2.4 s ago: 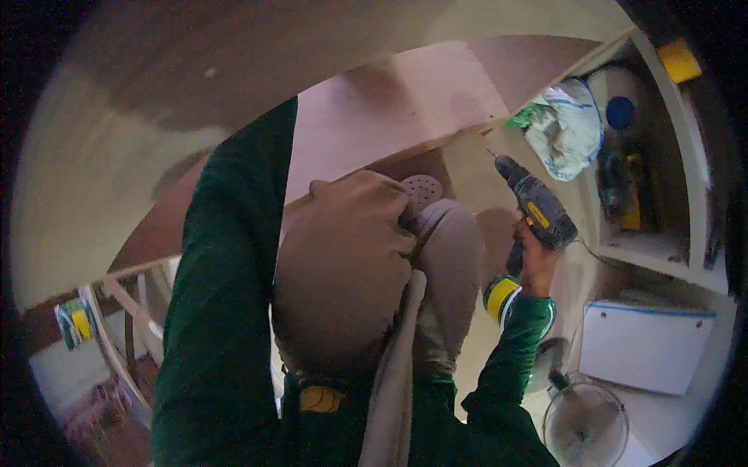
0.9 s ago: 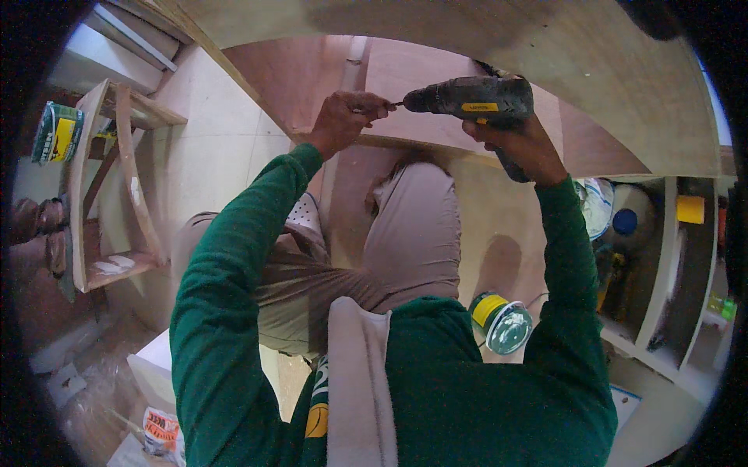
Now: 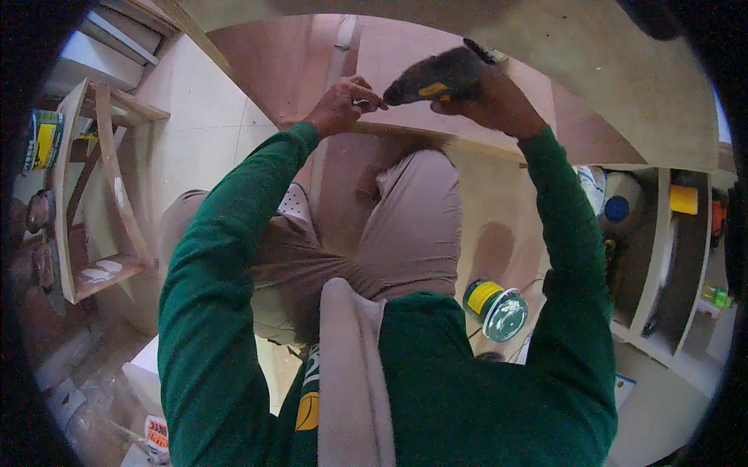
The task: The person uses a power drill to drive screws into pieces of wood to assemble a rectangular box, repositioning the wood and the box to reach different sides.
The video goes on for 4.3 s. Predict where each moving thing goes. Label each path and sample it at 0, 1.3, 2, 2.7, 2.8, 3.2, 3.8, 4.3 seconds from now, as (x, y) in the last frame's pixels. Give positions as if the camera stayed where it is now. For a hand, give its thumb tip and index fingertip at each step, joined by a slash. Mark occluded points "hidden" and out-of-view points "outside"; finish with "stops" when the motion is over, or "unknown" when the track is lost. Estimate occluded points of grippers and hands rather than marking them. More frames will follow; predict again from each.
black and yellow cordless drill: (442, 79) (386, 69) (386, 71) (387, 80) (388, 78) (385, 77) (386, 80) (383, 83)
small dark screw: (379, 104) (371, 115) (372, 117) hidden hidden hidden hidden hidden
left hand: (374, 105)/(384, 105) (363, 118)/(372, 114) (360, 116)/(371, 116) (355, 126)/(352, 120) stops
right hand: (439, 106)/(444, 75) (400, 95)/(419, 91) (403, 98)/(414, 88) (412, 100)/(398, 75) (412, 101)/(396, 75) (407, 103)/(392, 79) stops

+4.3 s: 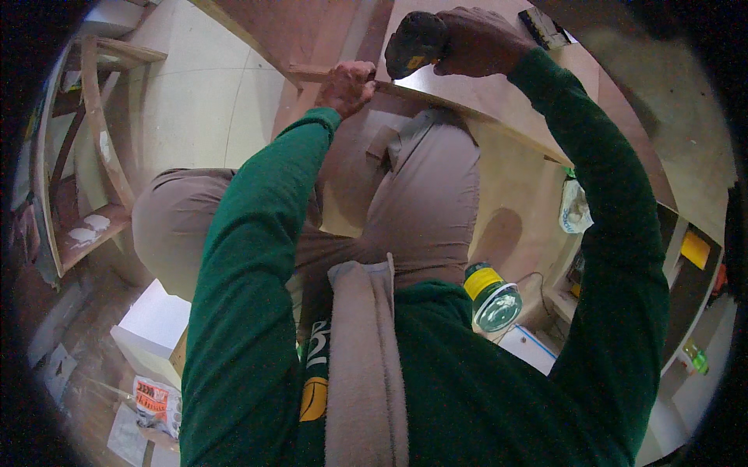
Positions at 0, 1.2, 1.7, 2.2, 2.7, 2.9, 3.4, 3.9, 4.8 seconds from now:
black and yellow cordless drill: (418, 43) (414, 48) (524, 83) (605, 136) (590, 111) (596, 119) (596, 119) (592, 136) (615, 170)
small dark screw: hidden hidden hidden hidden hidden hidden hidden (505, 104) (519, 117)
left hand: (374, 83)/(370, 76) (376, 82)/(372, 74) (386, 78)/(365, 73) (463, 20)/(464, 10) (508, 14)/(507, 4) (508, 13)/(507, 1) (539, 25)/(535, 15) (512, 116)/(515, 114) (517, 119)/(519, 118)
right hand: (442, 69)/(427, 39) (431, 64)/(420, 36) (518, 103)/(527, 83) (593, 146)/(596, 150) (590, 135)/(599, 131) (594, 136)/(604, 131) (593, 139)/(597, 133) (580, 153)/(588, 152) (601, 185)/(602, 180)

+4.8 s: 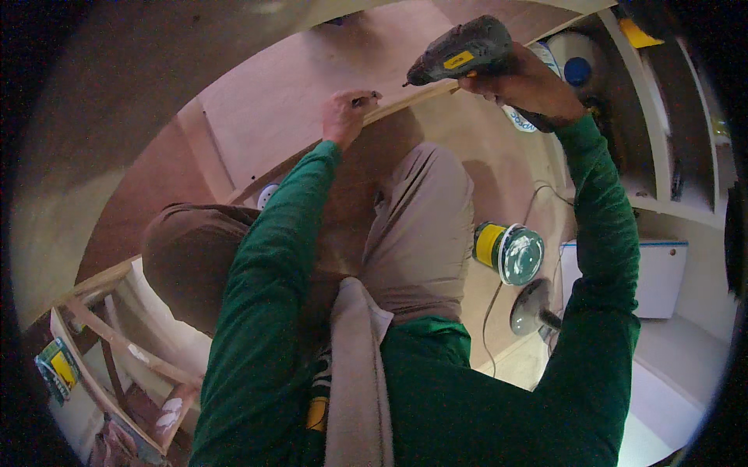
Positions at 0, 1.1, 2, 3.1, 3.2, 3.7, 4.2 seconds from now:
black and yellow cordless drill: (465, 54) (414, 54) (397, 53) (398, 63) (398, 64) (391, 68) (386, 74)
small dark screw: (372, 97) (384, 100) (374, 103) (373, 110) (391, 89) stops
left hand: (372, 100)/(374, 97) (373, 104)/(380, 100) (371, 103)/(377, 101) (370, 110)/(371, 97) (370, 111)/(370, 95) (364, 118)/(359, 95) (364, 120)/(360, 96)
right hand: (466, 84)/(467, 76) (419, 83)/(427, 78) (414, 87)/(419, 71) (428, 93)/(412, 67) (429, 92)/(412, 66) (420, 81)/(410, 64) (415, 79)/(408, 63)

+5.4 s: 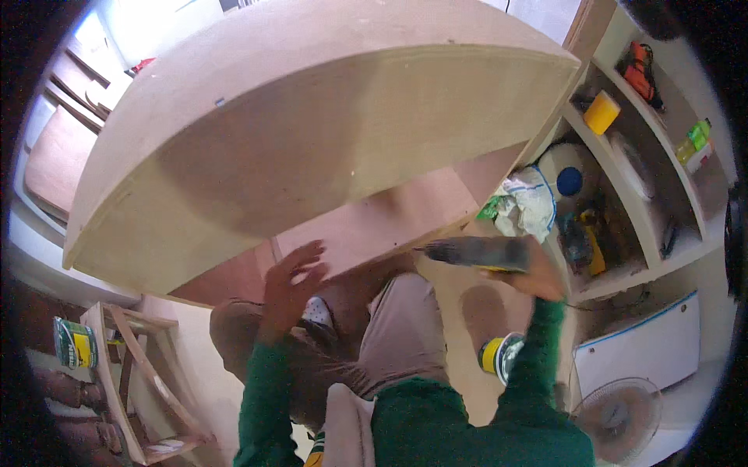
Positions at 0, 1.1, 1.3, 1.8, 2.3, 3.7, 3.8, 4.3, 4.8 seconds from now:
black and yellow cordless drill: (482, 253) (181, 69) stops
large plywood box: (339, 152) (323, 179) (325, 167) (313, 162) (284, 202) (241, 142) stops
left hand: (322, 269)/(319, 248) (150, 266)/(158, 234) (151, 239)/(156, 227) (166, 212)/(154, 210) (143, 262)/(140, 261) (282, 245)/(286, 240) (265, 250)/(271, 241) (116, 143)/(116, 123) (125, 129)/(130, 131)
right hand: (487, 272)/(494, 249) (572, 16)/(577, 17) (582, 50)/(574, 47) (559, 60)/(557, 56) (545, 54)/(539, 53) (262, 50)/(258, 30) (237, 59)/(231, 34) outside (288, 45)/(280, 43)

